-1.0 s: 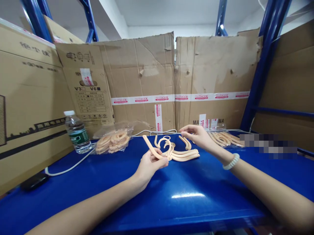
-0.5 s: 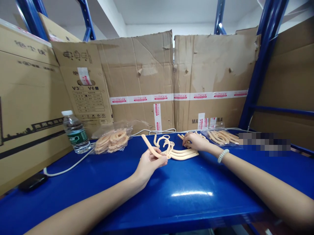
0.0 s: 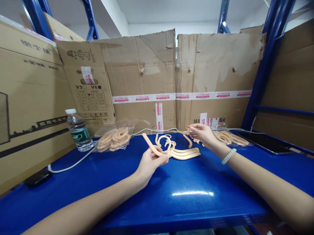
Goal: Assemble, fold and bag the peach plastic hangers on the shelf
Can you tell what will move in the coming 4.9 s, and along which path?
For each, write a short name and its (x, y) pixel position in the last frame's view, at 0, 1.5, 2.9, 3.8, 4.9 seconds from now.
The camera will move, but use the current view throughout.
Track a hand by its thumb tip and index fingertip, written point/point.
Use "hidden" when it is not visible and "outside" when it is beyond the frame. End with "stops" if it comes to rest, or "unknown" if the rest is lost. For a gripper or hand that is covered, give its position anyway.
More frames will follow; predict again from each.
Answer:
peach plastic hanger: (166, 155) (164, 154) (168, 157) (159, 138) (172, 156)
peach hanger arm: (184, 133) (181, 134) (175, 142) (178, 139) (183, 159)
left hand: (171, 156)/(162, 151) (170, 155)/(160, 148) (172, 161)/(165, 154) (156, 140)/(151, 138) (151, 158)/(150, 160)
right hand: (188, 128)/(189, 128) (175, 144)/(176, 145) (172, 158)/(171, 153) (186, 139)/(186, 136) (197, 159)/(196, 155)

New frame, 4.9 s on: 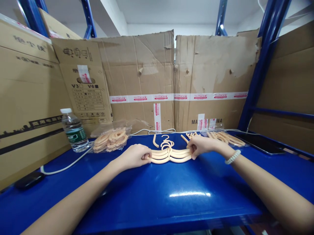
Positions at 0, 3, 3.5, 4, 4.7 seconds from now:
left hand: (149, 159)/(148, 161) (158, 160)/(156, 162) (152, 144)/(158, 144) (152, 139)/(155, 141) (156, 141)/(156, 142)

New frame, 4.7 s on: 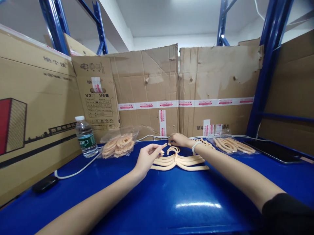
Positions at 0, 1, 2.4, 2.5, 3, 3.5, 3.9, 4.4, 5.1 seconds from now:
peach plastic hanger arm: (159, 149) (160, 159) (161, 164) (161, 163) (161, 157) (159, 157) (157, 156) (157, 156) (161, 158)
peach hanger hook: (170, 143) (177, 148) (182, 153) (182, 152) (179, 154) (180, 153) (174, 150) (171, 149) (168, 155)
peach hanger arm: (192, 147) (192, 147) (192, 147) (192, 147) (192, 147) (191, 145) (192, 145) (190, 139) (182, 150)
left hand: (164, 147)/(163, 148) (174, 164)/(165, 162) (176, 168)/(168, 169) (178, 168)/(168, 169) (177, 168)/(169, 160) (175, 165)/(169, 160) (171, 165)/(167, 159) (172, 165)/(167, 160) (178, 173)/(172, 165)
right hand: (172, 143)/(170, 143) (180, 157)/(182, 154) (176, 166)/(180, 163) (176, 167)/(180, 163) (174, 167)/(175, 164) (195, 148)/(190, 151) (194, 148)/(191, 150) (191, 137)/(187, 137) (178, 164)/(176, 161)

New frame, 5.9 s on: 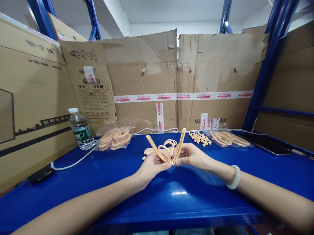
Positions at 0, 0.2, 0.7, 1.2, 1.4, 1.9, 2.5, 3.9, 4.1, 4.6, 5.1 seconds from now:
peach plastic hanger: (173, 156) (173, 156) (173, 156) (173, 156) (173, 156) (173, 156) (172, 154) (168, 141) stops
peach plastic hanger arm: (156, 150) (156, 150) (157, 149) (149, 141) (147, 141) (154, 153) (163, 164) (161, 147) stops
peach hanger hook: (165, 151) (165, 150) (166, 149) (165, 138) (162, 137) (175, 147) (172, 149) (165, 135) stops
peach hanger arm: (180, 146) (180, 146) (177, 146) (185, 144) (178, 149) (184, 162) (185, 163) (180, 146) stops
stack of peach hangers: (171, 151) (171, 151) (171, 151) (171, 151) (171, 151) (171, 151) (172, 150) (168, 139) stops
left hand: (174, 166)/(166, 160) (175, 166)/(167, 159) (174, 166)/(166, 160) (163, 150)/(159, 148) (156, 144)/(153, 143) (148, 140)/(145, 139) (168, 169)/(172, 156) (163, 156)/(164, 143) (158, 156)/(160, 148) (154, 154)/(157, 148) (153, 153)/(157, 148)
right hand: (174, 166)/(173, 157) (174, 166)/(173, 158) (171, 166)/(172, 159) (179, 151)/(180, 147) (184, 151)/(185, 149) (196, 162)/(195, 161) (197, 163)/(193, 158) (182, 138)/(178, 133) (196, 134)/(192, 134) (202, 136)/(200, 137) (199, 138)/(197, 139)

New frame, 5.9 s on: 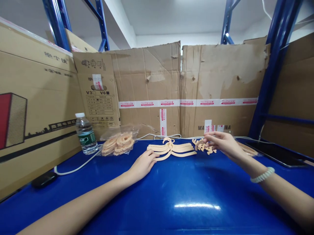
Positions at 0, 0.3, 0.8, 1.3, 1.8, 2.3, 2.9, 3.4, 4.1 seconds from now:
peach plastic hanger arm: (161, 157) (160, 156) (160, 155) (158, 155) (158, 154) (158, 155) (158, 153) (160, 163) (160, 167)
peach hanger hook: (167, 142) (168, 141) (168, 141) (167, 141) (167, 141) (167, 141) (166, 134) (173, 151) (173, 157)
peach hanger arm: (184, 155) (183, 154) (184, 156) (182, 155) (183, 155) (182, 156) (183, 149) (189, 164) (192, 169)
small peach hanger end clip: (201, 141) (198, 141) (194, 137) (197, 144) (199, 147) (200, 147) (206, 140) (211, 159) (221, 172)
left hand: (155, 159)/(160, 157) (154, 158)/(161, 155) (153, 157)/(159, 157) (152, 157)/(157, 157) (152, 157)/(157, 157) (151, 158)/(158, 157) (156, 156)/(160, 153) (153, 161)/(154, 164) (151, 166)/(154, 169)
right hand: (205, 135)/(205, 136) (196, 145)/(196, 148) (197, 147)/(198, 148) (195, 149)/(197, 149) (195, 152)/(196, 152) (193, 155)/(198, 154) (195, 147)/(197, 145) (211, 157)/(209, 156) (216, 173)/(214, 169)

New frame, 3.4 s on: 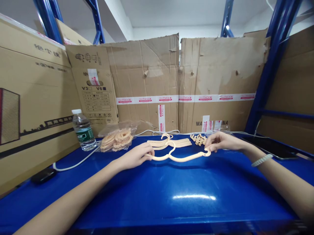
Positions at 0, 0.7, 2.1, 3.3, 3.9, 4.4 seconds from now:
peach hanger arm: (187, 159) (189, 163) (181, 153) stops
small peach hanger end clip: (208, 153) (216, 165) (203, 154) stops
small peach hanger end clip: hidden hidden (203, 136) (194, 138) (192, 142) (193, 136)
left hand: (152, 156)/(152, 159) (149, 161)/(153, 163) (148, 147)/(149, 148) (152, 151)/(154, 151) (152, 152)/(155, 152) (148, 147)/(153, 150)
right hand: (208, 151)/(206, 150) (213, 167)/(211, 162) (203, 137)/(204, 138) (197, 142)/(195, 142) (193, 148)/(189, 149) (198, 137)/(195, 140)

